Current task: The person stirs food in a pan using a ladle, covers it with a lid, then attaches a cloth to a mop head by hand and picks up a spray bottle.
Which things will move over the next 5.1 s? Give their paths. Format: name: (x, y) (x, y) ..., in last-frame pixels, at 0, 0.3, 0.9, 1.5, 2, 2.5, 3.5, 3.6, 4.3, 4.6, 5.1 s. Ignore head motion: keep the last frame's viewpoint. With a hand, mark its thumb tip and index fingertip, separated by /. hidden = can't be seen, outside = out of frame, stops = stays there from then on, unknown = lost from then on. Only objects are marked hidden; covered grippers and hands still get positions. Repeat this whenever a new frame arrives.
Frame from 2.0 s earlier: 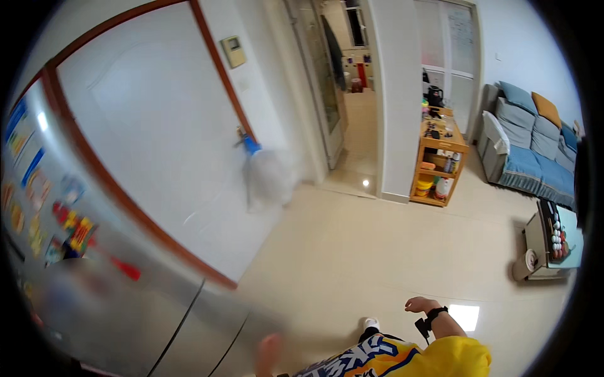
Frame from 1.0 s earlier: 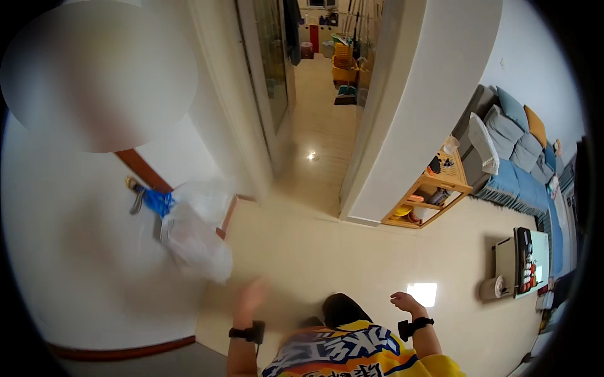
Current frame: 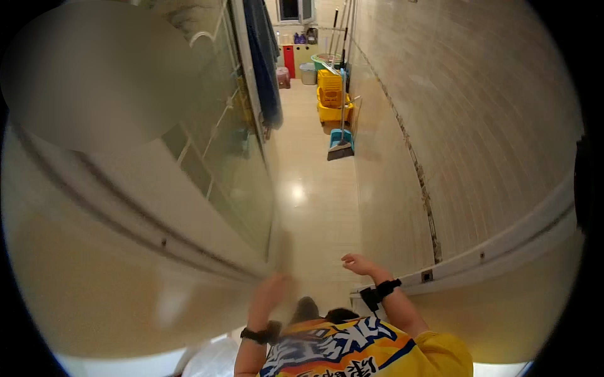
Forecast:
white flat mop with metal pole: (334, 52) (334, 52) (334, 52) (334, 52) (334, 52) (334, 52) (334, 18) (329, 17) (348, 28) (361, 36) (388, 58)
left hand: (285, 284)/(285, 279) (311, 227)/(312, 222) (305, 143)/(304, 143) (295, 101)/(295, 103) (303, 74)/(302, 75) (327, 51)/(327, 51) (331, 25)/(331, 26) (329, 25)/(329, 26) (336, 35)/(337, 38) (339, 39)/(340, 41) (357, 65)/(356, 65)
right hand: (345, 267)/(344, 261) (370, 230)/(370, 228) (355, 154)/(355, 154) (358, 120)/(359, 123) (352, 86)/(351, 86) (362, 81)/(363, 83) (360, 83)/(362, 85) (359, 83)/(361, 86) (352, 93)/(354, 96) (334, 115)/(337, 117) (310, 137)/(312, 142)

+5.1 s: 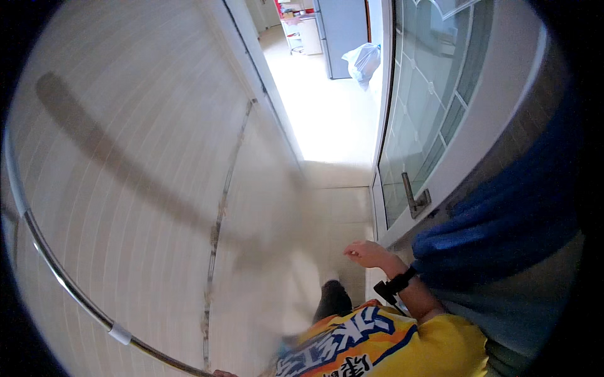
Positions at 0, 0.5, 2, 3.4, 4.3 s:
white flat mop with metal pole: (156, 354) (190, 249) (329, 86) (324, 71) (334, 68)
left hand: outside (228, 221)/(229, 221) (311, 27)/(315, 25) (298, 15)/(301, 15) (296, 17)/(297, 18)
right hand: (350, 255)/(347, 252) (335, 172)/(334, 171) (318, 64)/(319, 64) (302, 43)/(301, 42) (300, 48)/(300, 48)

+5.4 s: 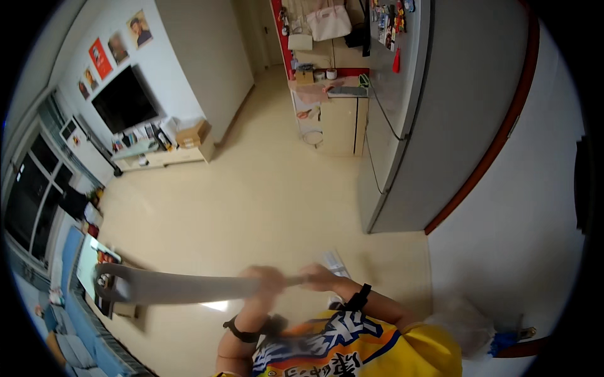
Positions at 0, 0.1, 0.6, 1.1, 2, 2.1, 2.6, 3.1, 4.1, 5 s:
white flat mop with metal pole: (288, 282) (258, 262) (231, 201) (288, 123) (290, 79) (295, 79) (301, 82) (305, 64) (311, 63) (300, 69)
left hand: (266, 285)/(269, 279) (197, 252)/(212, 254) (79, 228)/(92, 230) (201, 207)/(202, 209) (291, 81)/(292, 78) (296, 83)/(298, 81) (305, 88)/(308, 88) (307, 70)/(310, 68) (306, 73)/(309, 69) (310, 80)/(311, 77)
right hand: (302, 288)/(297, 280) (288, 271)/(282, 259) (307, 181)/(298, 186) (277, 131)/(275, 136) (290, 89)/(292, 88) (294, 90)/(295, 89) (298, 84)/(301, 82) (301, 79)/(304, 76) (303, 76)/(308, 73) (347, 100)/(355, 100)

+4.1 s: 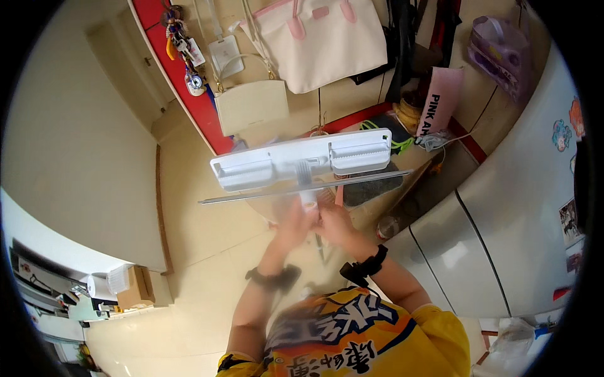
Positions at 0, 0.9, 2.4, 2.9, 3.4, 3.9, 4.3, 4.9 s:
white flat mop with metal pole: (304, 172) (271, 181) (296, 159) (298, 163) (290, 162) (295, 161) (308, 167) (296, 189)
grey fluffy mop cloth: (371, 188) (369, 184) (410, 157) (404, 172) (390, 176) (372, 186) (372, 189) (368, 173)
left hand: (310, 210)/(310, 195) (313, 211)/(306, 196) (301, 218)/(290, 192) (305, 197)/(300, 184) (311, 201)/(305, 192) (316, 198)/(310, 177) (317, 206)/(317, 182) (298, 220)/(301, 199)
right hand: (307, 223)/(308, 204) (366, 194)/(376, 187) (430, 144)/(428, 128) (424, 155)/(424, 138) (411, 158)/(405, 140) (396, 174)/(395, 152) (397, 170)/(396, 149) (389, 149)/(386, 132)

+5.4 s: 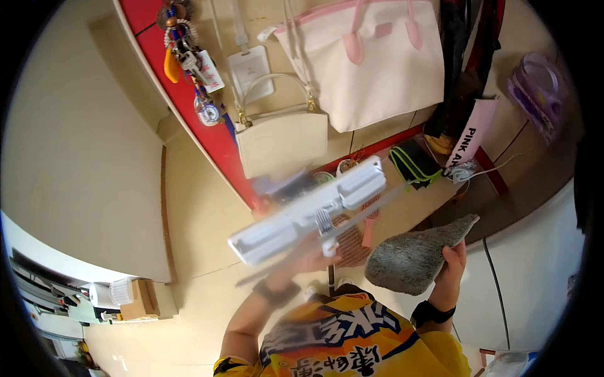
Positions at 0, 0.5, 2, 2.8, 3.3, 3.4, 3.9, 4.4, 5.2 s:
white flat mop with metal pole: (319, 215) (306, 198) (327, 224) (335, 222) (332, 214) (336, 217) (331, 215) (327, 209) (349, 200)
grey fluffy mop cloth: (415, 256) (429, 234) (371, 224) (266, 249) (270, 166) (277, 170) (254, 180) (222, 220) (319, 146)
left hand: (338, 253)/(338, 237) (331, 238)/(331, 235) (312, 253)/(305, 240) (254, 247)/(259, 237) (307, 155)/(314, 131) (310, 154)/(317, 131) (270, 181)/(268, 158) (195, 224)/(199, 202) (292, 184)/(277, 125)
right hand: (448, 247)/(450, 224) (455, 226)/(454, 204) (401, 238)/(387, 226) (361, 226)/(353, 220) (351, 247)/(330, 230) (350, 251)/(331, 233) (348, 250)/(337, 243) (369, 236)/(353, 226) (359, 123)/(341, 105)

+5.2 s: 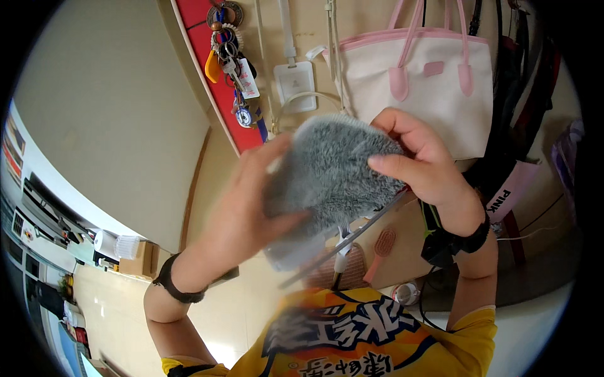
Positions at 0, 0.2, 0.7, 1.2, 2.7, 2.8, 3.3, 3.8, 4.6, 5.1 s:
white flat mop with metal pole: (338, 240) (338, 240) (338, 240) (338, 240) (339, 222) (339, 223) (336, 222) (336, 217) stops
grey fluffy mop cloth: (328, 177) (337, 154) (315, 188) (325, 214) (336, 210) (336, 210) (338, 205) hidden hidden hidden
left hand: (296, 205)/(292, 147) (273, 210)/(269, 185) (227, 191)/(237, 183) (268, 229)/(264, 195) (267, 226)/(282, 223) (260, 226)/(283, 221) (280, 255)/(279, 236) (277, 254)/(261, 222) (274, 255)/(264, 250) (274, 255)/(268, 254)
right hand: (374, 164)/(362, 142) (398, 129)/(395, 111) (411, 132)/(410, 129) (388, 179)/(381, 173) (404, 185)/(392, 185) (408, 190)/(393, 188) (406, 216)/(400, 198) (392, 225)/(406, 204) (394, 221)/(400, 220) (397, 220)/(400, 218)

